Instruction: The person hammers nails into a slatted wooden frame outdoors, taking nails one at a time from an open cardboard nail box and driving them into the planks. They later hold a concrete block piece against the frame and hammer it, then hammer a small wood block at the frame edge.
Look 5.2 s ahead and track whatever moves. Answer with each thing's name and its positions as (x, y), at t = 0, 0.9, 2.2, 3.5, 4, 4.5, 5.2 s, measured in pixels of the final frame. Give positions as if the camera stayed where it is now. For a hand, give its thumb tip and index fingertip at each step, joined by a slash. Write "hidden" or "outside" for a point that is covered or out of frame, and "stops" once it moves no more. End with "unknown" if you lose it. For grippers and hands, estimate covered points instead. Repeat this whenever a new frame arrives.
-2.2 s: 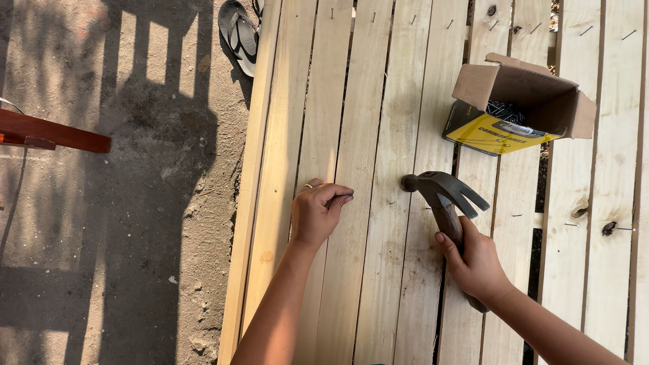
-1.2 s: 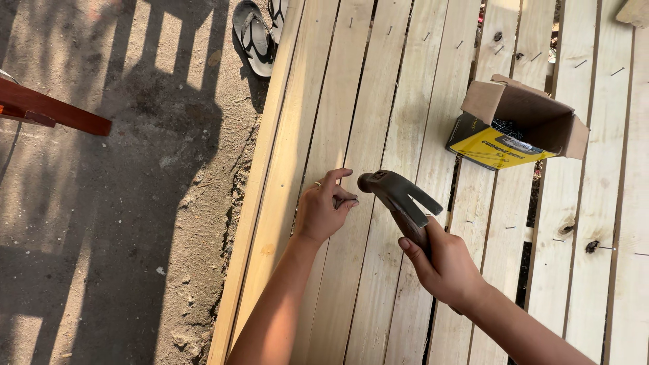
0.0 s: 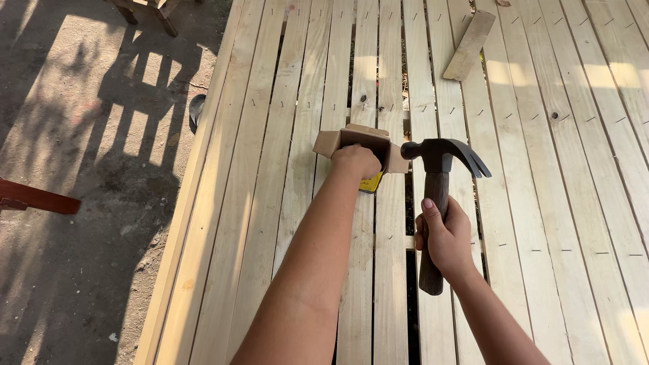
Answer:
claw hammer with wooden handle: (436, 195) (416, 187) (333, 247) (329, 246) (323, 245) (281, 240) (289, 226)
steel nail: hidden hidden (243, 230) (248, 233) (253, 232) (256, 232) (251, 228)
left hand: (372, 161)/(370, 156) (366, 152)/(376, 140) (241, 228)/(236, 227) (245, 230)/(240, 232) (252, 230)/(244, 232) (254, 231)/(246, 231) (216, 232)/(212, 223)
right hand: (427, 198)/(426, 214) (406, 193)/(407, 207) (331, 256)/(335, 265) (325, 253)/(327, 261) (316, 252)/(322, 261) (275, 250)/(288, 247) (281, 240)/(295, 238)

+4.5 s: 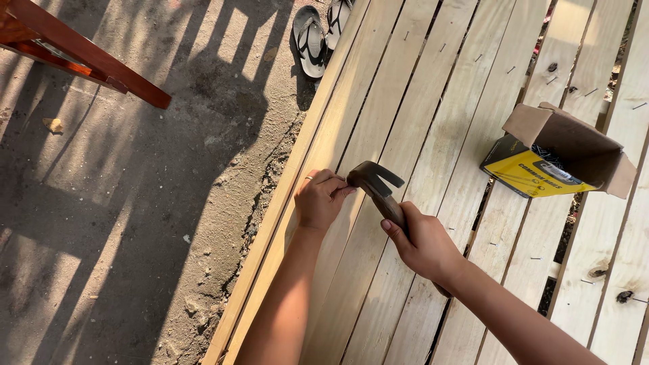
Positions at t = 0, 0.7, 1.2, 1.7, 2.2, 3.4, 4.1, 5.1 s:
claw hammer with wooden handle: (393, 213) (408, 201) (505, 188) (628, 231) (614, 208) (611, 187) (482, 210) (321, 309)
yellow cardboard nail box: (554, 155) (554, 155) (554, 155) (554, 155) (554, 155) (535, 147) (354, 234) (354, 236)
left hand: (353, 188)/(345, 186) (311, 176)/(309, 165) (418, 151)/(430, 141) (517, 149)/(502, 151) (532, 142)/(538, 136) (524, 149)/(534, 147) (346, 232)/(354, 237) (246, 357)/(247, 358)
right hand: (385, 222)/(397, 223) (397, 215)/(408, 216) (493, 199)/(491, 209) (620, 232)/(593, 244) (604, 210)/(579, 216) (600, 192)/(575, 193) (472, 224)/(464, 226) (316, 328)/(317, 314)

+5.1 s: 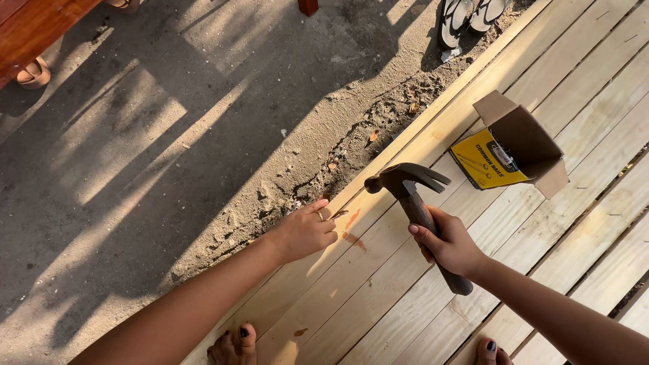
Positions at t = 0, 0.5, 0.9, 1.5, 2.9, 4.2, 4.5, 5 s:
claw hammer with wooden handle: (420, 217) (428, 218) (422, 221) (424, 223) (422, 224) (402, 245) (435, 254) (395, 245)
steel nail: hidden (337, 191) (357, 199) (350, 198) (361, 214) hidden hidden hidden
left hand: (325, 237)/(324, 238) (341, 197)/(339, 187) (359, 206)/(357, 197) (350, 198)/(350, 197) (362, 216)/(359, 215) (349, 213)/(347, 192) (356, 228)/(342, 184) (357, 225)/(349, 188)
right hand: (412, 229)/(410, 223) (418, 227)/(420, 234) (413, 228)/(414, 235) (415, 230)/(416, 237) (414, 230)/(414, 237) (399, 264)/(405, 243) (423, 271)/(425, 249) (408, 263)/(413, 246)

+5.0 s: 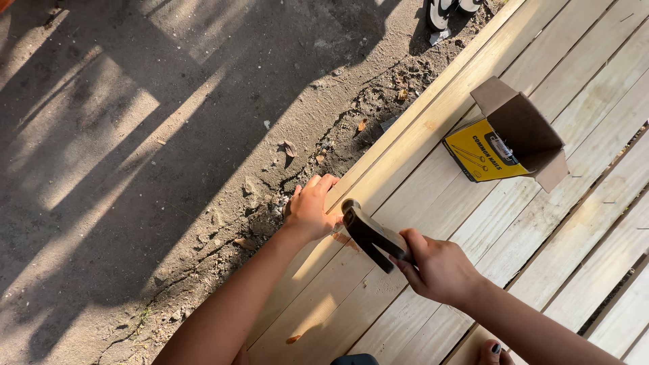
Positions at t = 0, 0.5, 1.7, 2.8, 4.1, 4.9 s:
claw hammer with wooden handle: (387, 241) (542, 218) (591, 276) stops
short wooden block: hidden outside outside outside (438, 115) (289, 245)
left hand: (347, 221)/(337, 182) (401, 168)/(407, 135) (625, 188)/(633, 158) outside/(647, 146) (448, 133)/(433, 105) (316, 245)/(293, 234)
right hand: (400, 259)/(405, 241) (546, 241)/(557, 225) outside outside (434, 234)/(406, 184) (326, 235)/(300, 220)

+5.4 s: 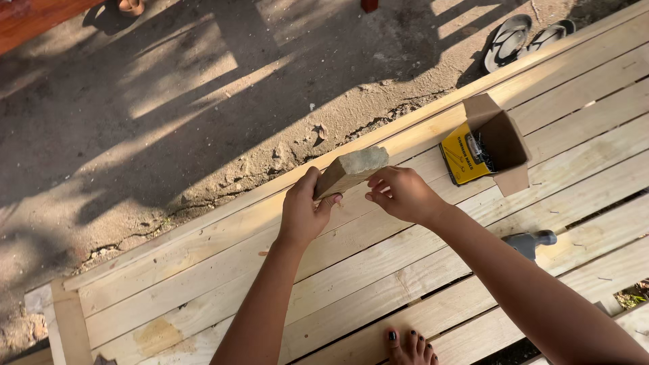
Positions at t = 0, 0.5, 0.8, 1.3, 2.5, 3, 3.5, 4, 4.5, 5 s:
claw hammer with wooden handle: (527, 253) (541, 287) (532, 263) (436, 220) (395, 163) (402, 211) (431, 223) (422, 201) (403, 220) (397, 235)
short wooden block: (348, 172) (379, 203) (319, 178) (297, 177) (305, 188) (295, 207) (305, 207) (302, 211) (280, 198) (280, 198)
long pale wooden slat: (537, 81) (537, 81) (537, 81) (537, 81) (552, 69) (543, 74) (530, 79) (542, 72) (529, 77) (529, 77)
left hand: (337, 193)/(318, 183) (355, 202)/(344, 191) (329, 193)/(321, 182) (324, 190)/(315, 180) (330, 199)/(322, 186) (328, 207)/(320, 195) (328, 207)/(324, 192) (326, 211)/(324, 194) (288, 222)/(275, 190) (302, 221)/(286, 180)
right hand: (365, 195)/(367, 183) (496, 245)/(519, 228) (521, 275)/(548, 246) (429, 215)/(431, 223) (383, 154)/(401, 162) (391, 209)/(403, 223) (407, 244)/(405, 226) (411, 210)/(416, 217) (397, 227)/(403, 213) (377, 207)/(379, 181)

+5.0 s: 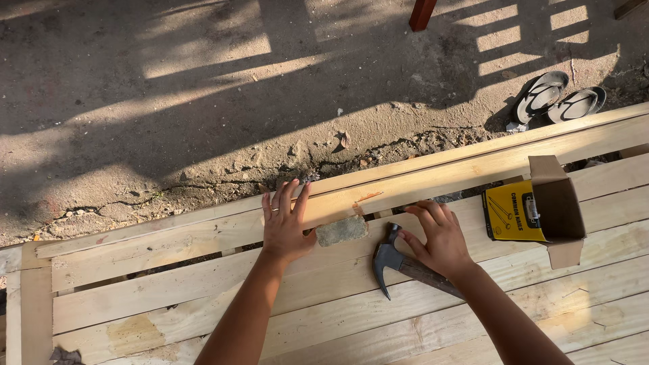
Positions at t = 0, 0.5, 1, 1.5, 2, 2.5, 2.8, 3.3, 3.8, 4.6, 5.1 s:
claw hammer with wooden handle: (416, 270) (427, 275) (427, 275) (423, 272) (430, 252) (426, 251) (425, 244) (418, 212) (420, 211) (478, 223) (565, 226)
short wooden block: (342, 230) (342, 230) (342, 230) (342, 230) (342, 230) (342, 230) (342, 230) (342, 230) (342, 230) (327, 140) (404, 275)
long pale wooden slat: (588, 143) (532, 158) (541, 157) (590, 144) (590, 143) (591, 143) (595, 142) (594, 143) (597, 142) (627, 137) (627, 137)
left hand: (314, 231)/(308, 185) (324, 233)/(316, 175) (324, 233)/(323, 176) (309, 225)/(316, 174) (319, 229)/(320, 182) (320, 228)/(321, 182) (321, 226)/(322, 179) (323, 224)/(324, 176) (322, 227)/(324, 179) (348, 152)/(331, 132) (441, 195)/(429, 173)
right hand: (400, 236)/(407, 209) (363, 200)/(335, 166) (357, 216)/(337, 172) (419, 287)/(436, 261) (430, 264)/(432, 269) (425, 264)/(435, 270) (418, 252)/(429, 263) (416, 228)/(425, 233) (422, 226)/(431, 233) (477, 232)/(464, 242) (557, 237)/(538, 246)

